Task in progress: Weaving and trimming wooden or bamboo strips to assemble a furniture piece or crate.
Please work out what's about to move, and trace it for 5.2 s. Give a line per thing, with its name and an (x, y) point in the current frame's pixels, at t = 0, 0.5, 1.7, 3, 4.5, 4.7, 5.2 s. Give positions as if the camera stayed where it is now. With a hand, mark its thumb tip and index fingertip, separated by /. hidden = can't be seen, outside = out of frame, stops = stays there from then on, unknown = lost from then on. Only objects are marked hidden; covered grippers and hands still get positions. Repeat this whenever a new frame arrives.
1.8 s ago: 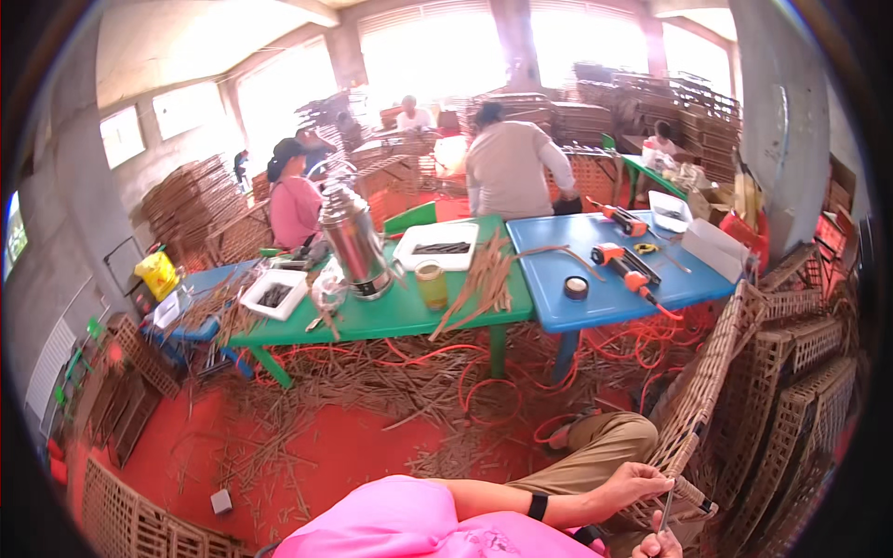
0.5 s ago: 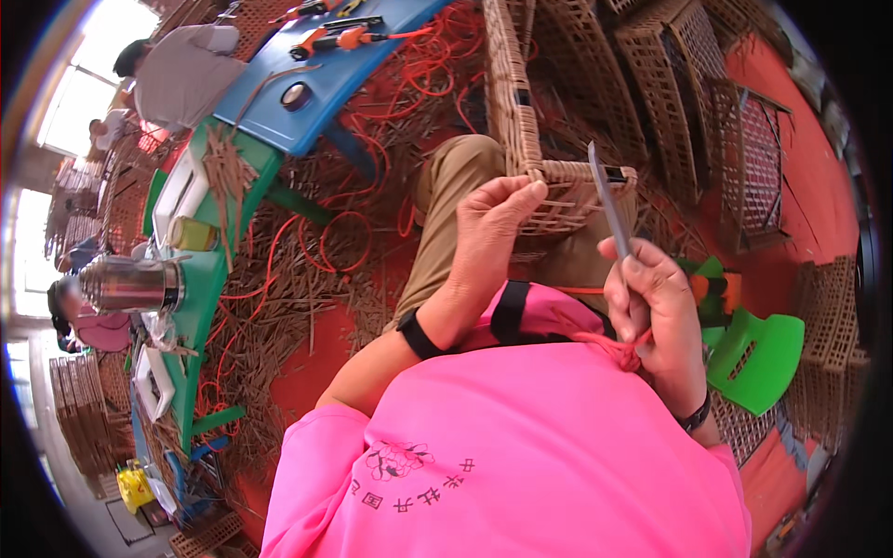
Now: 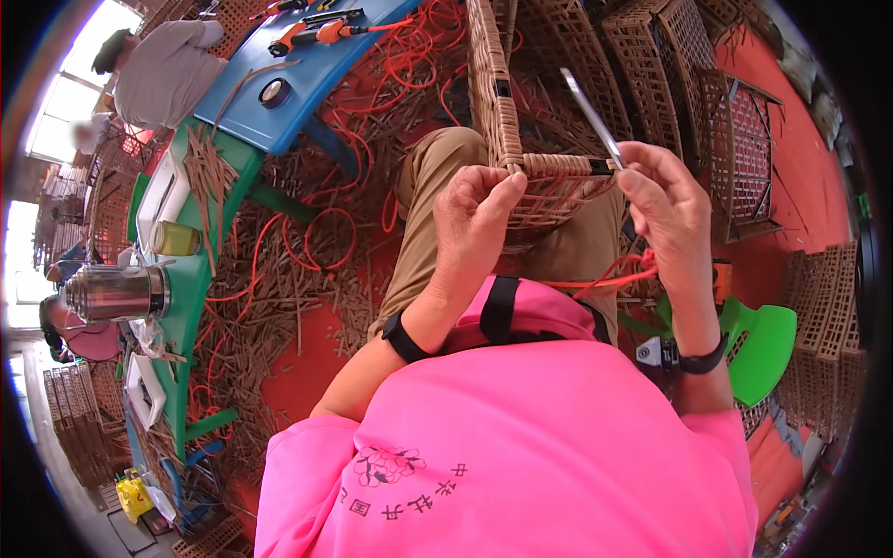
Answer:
metal weaving tool with red cord: (610, 145) (600, 137) (561, 137) (606, 174) (579, 136) (576, 186) (568, 188)
left hand: (515, 177)/(512, 179) (534, 182)/(507, 176) (527, 179)/(512, 178) (530, 172)/(502, 159) (546, 190)/(503, 163) (546, 189)/(500, 165) (543, 182)/(503, 165)
right hand: (626, 170)/(616, 151) (576, 171)/(587, 143) (559, 169)/(573, 156) (636, 196)/(629, 177) (632, 136)/(620, 118) (615, 227)/(613, 204) (596, 235)/(598, 217)

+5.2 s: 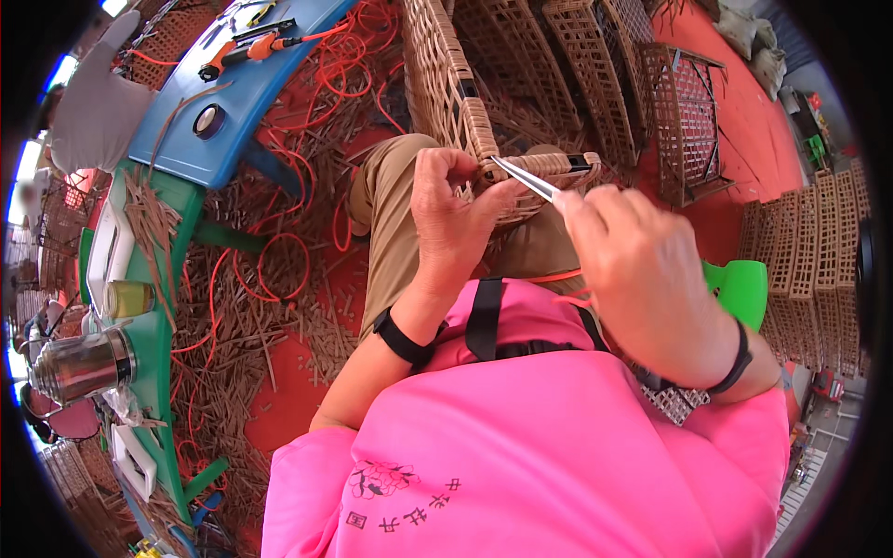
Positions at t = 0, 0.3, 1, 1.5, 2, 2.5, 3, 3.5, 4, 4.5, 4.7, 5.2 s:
metal weaving tool with red cord: (547, 191) (532, 196) (523, 177) (525, 178) (529, 172) stops
left hand: (511, 184)/(468, 171) (497, 178)/(463, 166) (502, 183)/(463, 165) (490, 192)/(473, 192) (486, 184)/(481, 194) (499, 177)/(471, 187) (502, 166)/(464, 142) (495, 157)/(462, 131) (500, 207)/(457, 161) (498, 209)/(469, 165) (499, 201)/(470, 172) (501, 190)/(466, 174)
right hand: (582, 237)/(582, 218) (556, 234)/(551, 200) (555, 219)/(549, 194) (563, 223)/(554, 200) (569, 211)/(551, 182) stops

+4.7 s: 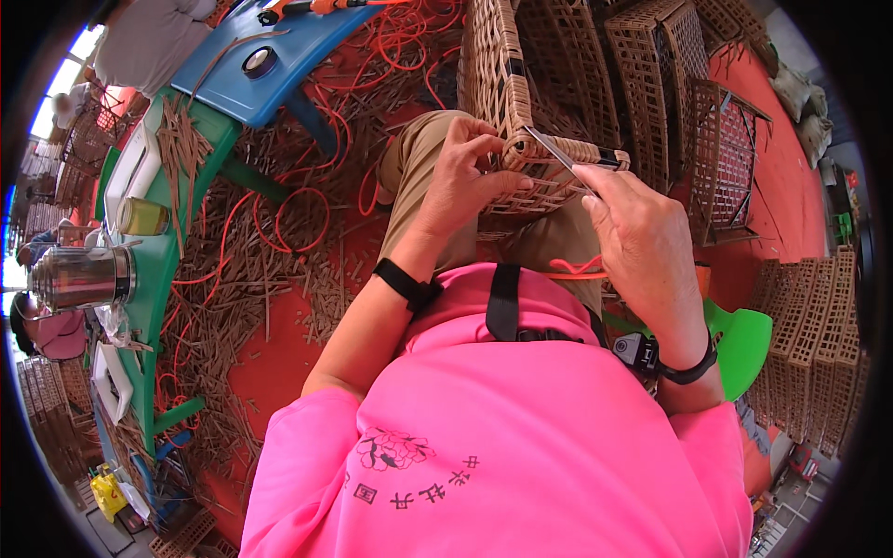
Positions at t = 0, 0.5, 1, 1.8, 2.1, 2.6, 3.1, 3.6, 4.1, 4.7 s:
woven wicker basket frame: (513, 112) (516, 106) (514, 103) (514, 110) (513, 109) (512, 110) (512, 107) (512, 106) (512, 104) (487, 83)
left hand: (530, 189)/(507, 156) (534, 179)/(503, 158) (543, 164)/(507, 157) (528, 191)/(494, 145) (526, 197)/(499, 140) (521, 187)/(504, 151) (524, 179)/(510, 157) (530, 167)/(506, 156) (531, 148)/(505, 160) (537, 187)/(511, 148)

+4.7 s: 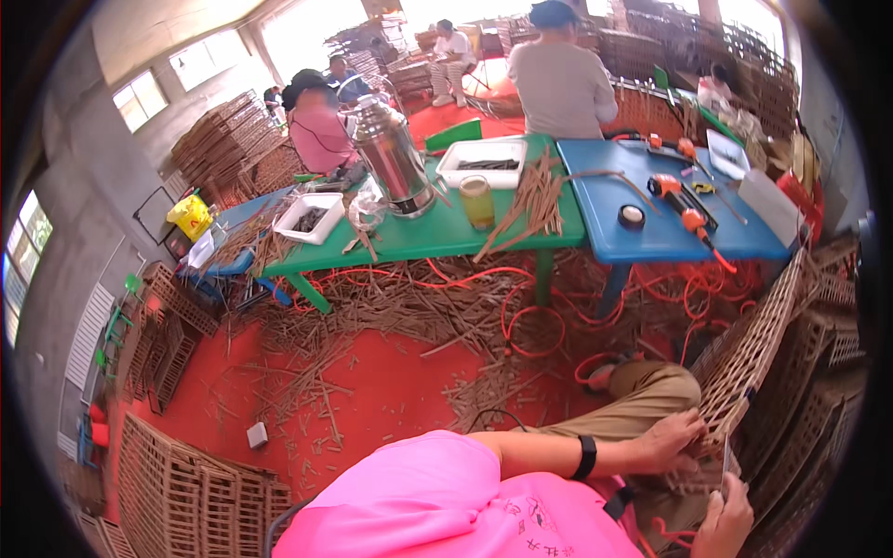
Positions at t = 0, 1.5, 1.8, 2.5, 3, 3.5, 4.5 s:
woven wicker basket frame: (728, 384) (732, 382) (733, 383) (734, 381) (735, 383) (764, 396) (764, 396)
left hand: (689, 469)/(702, 434) (689, 467)/(700, 435) (689, 467)/(701, 434) (690, 468)/(701, 435) (687, 468)/(702, 436) (674, 412)/(672, 428) unknown

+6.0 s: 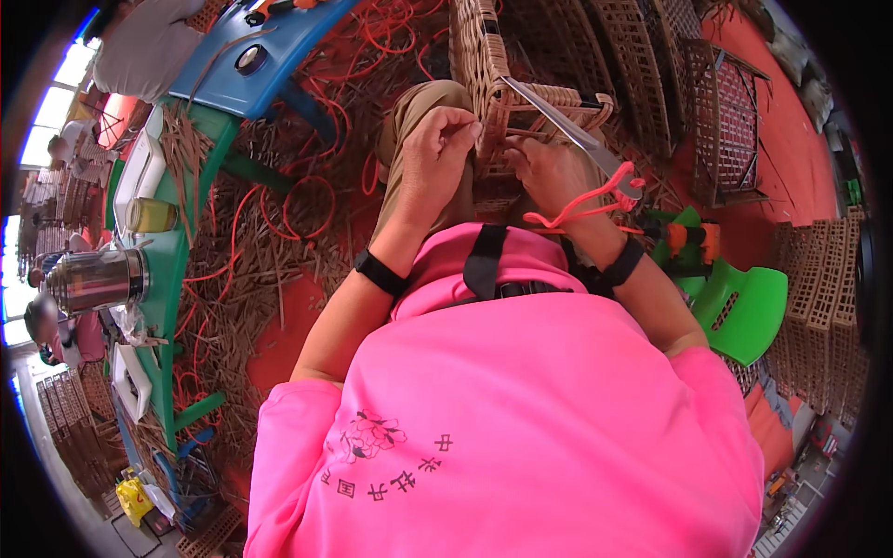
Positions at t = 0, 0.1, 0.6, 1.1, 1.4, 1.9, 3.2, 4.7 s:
woven wicker basket frame: (500, 78) (496, 81) (492, 79) (490, 80) (491, 81) (490, 66) (489, 56) (462, 45)
metal weaving tool with red cord: (575, 134) (575, 134) (575, 134) (575, 134) (575, 134) (575, 134) (575, 134) (611, 91)
left hand: (475, 129)/(471, 124) (477, 129)/(473, 124) (484, 130)/(479, 124) (499, 144)/(487, 134) (498, 141)/(488, 135) (495, 132)/(484, 128) (511, 135)/(489, 125) (532, 117)/(489, 125)
right hand: (509, 155)/(510, 145) (507, 152)/(507, 142) (500, 156)/(501, 147) (501, 153)/(509, 153) (510, 155)/(518, 158) (491, 151)/(499, 152) (582, 127)/(557, 138) (632, 110)/(614, 82)

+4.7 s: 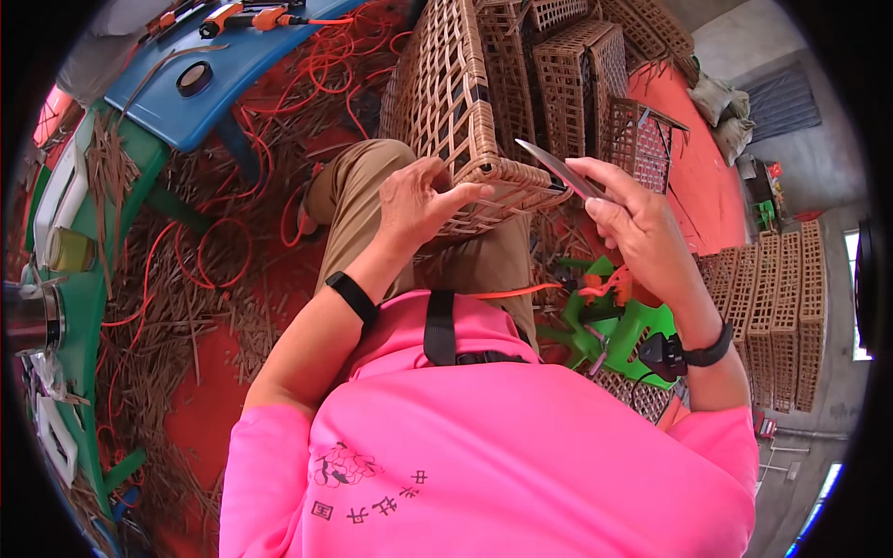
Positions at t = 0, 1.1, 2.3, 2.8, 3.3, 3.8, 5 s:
woven wicker basket frame: (467, 133) (460, 134) (455, 140) (457, 149) (446, 131) (440, 102) (444, 121)
metal weaving tool with red cord: (575, 181) (536, 188) (507, 189) (506, 187) (508, 189) (497, 167) (506, 126)
left hand: (485, 192)/(437, 194) (483, 189)/(433, 195) (461, 192)/(433, 161) (456, 192)/(438, 166) (437, 217)/(413, 187) (435, 216)/(412, 179) (425, 186)/(413, 158)
right hand: (594, 204)/(578, 173) (543, 198)/(527, 170) (513, 200)/(505, 168) (514, 200)/(503, 172) (515, 197)/(504, 163) (509, 182)/(505, 153) (513, 141)/(504, 124)

